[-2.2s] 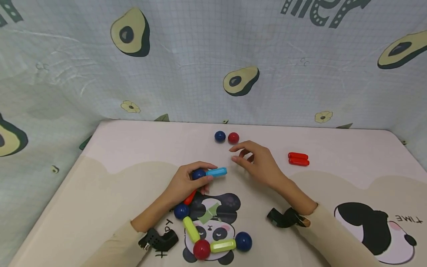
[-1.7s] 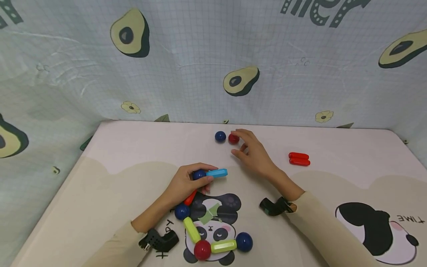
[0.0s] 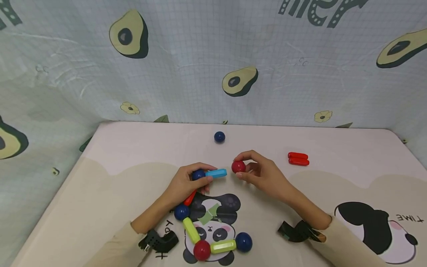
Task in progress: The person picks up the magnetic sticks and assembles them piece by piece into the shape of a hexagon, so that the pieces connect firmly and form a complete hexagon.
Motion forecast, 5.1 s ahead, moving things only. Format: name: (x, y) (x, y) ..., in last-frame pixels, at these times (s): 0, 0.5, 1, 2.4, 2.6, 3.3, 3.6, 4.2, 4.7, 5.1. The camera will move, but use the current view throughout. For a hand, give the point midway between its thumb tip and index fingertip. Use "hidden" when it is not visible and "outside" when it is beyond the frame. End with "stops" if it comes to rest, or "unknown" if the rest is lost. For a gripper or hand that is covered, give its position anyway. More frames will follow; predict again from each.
multicolored magnetic stick and ball assembly: (181, 212) (182, 212) (182, 212) (180, 215) (181, 215) (180, 215) (180, 215) (180, 215) (175, 219) (170, 227)
red magnetic ball: (238, 167) (236, 170) (233, 171) (232, 175) (232, 175) (232, 174) (231, 173) (230, 173) (221, 171) (209, 172)
red magnetic stick: (299, 162) (299, 162) (299, 162) (299, 162) (299, 162) (299, 165) (295, 165) (252, 180) (237, 177) (225, 176)
right hand: (233, 168) (230, 172) (229, 172) (300, 165) (300, 166) (298, 166) (294, 167) (253, 179) (238, 176) (225, 173)

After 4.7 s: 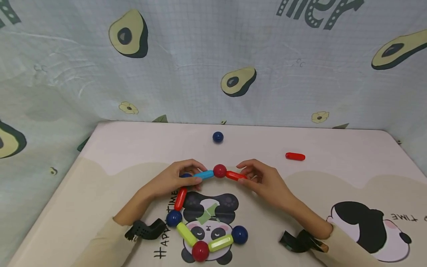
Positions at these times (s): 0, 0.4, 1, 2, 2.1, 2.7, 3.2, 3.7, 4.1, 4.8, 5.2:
multicolored magnetic stick and ball assembly: (173, 218) (168, 227) (166, 236) stops
red magnetic ball: (220, 171) (207, 172) (196, 173) stops
red magnetic stick: (236, 176) (224, 175) (212, 176) (212, 176) (211, 173) stops
dark blue magnetic ball: (218, 137) (218, 137) (218, 137) (218, 137) (218, 137) (218, 137) (219, 137) (232, 157) (229, 170) stops
left hand: (201, 176) (194, 175) (199, 174) (198, 172) (198, 171) (197, 170) (197, 170) (196, 169) (195, 169) (196, 169) (201, 174)
right hand: (236, 175) (224, 173) (213, 174) (215, 166) (219, 154) (214, 136) (214, 137) (225, 157) (221, 173) stops

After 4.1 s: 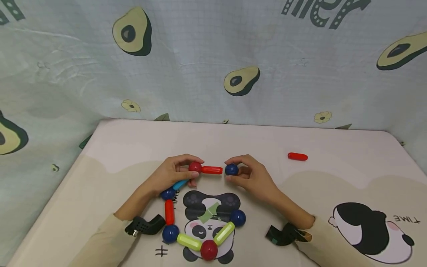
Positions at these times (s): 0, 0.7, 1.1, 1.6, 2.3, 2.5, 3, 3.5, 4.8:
red magnetic stick: (298, 156) (298, 156) (298, 156) (298, 156) (298, 156) (298, 156) (298, 156) (295, 159) (257, 177)
left hand: (197, 168) (198, 168) (203, 174) stops
right hand: (223, 172) (221, 174) (222, 173) (220, 175) (249, 168) (275, 161) (297, 156) (292, 157) (254, 178)

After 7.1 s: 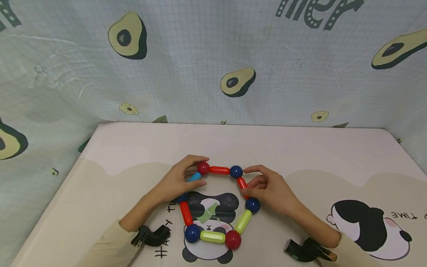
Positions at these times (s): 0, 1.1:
multicolored magnetic stick and ball assembly: (192, 234) (216, 225)
red magnetic ball: (204, 168) (218, 164)
red magnetic stick: (220, 170) (234, 165)
dark blue magnetic ball: (236, 172) (250, 165)
red magnetic stick: (244, 188) (258, 178)
left hand: (205, 172) (204, 192)
right hand: (241, 182) (265, 192)

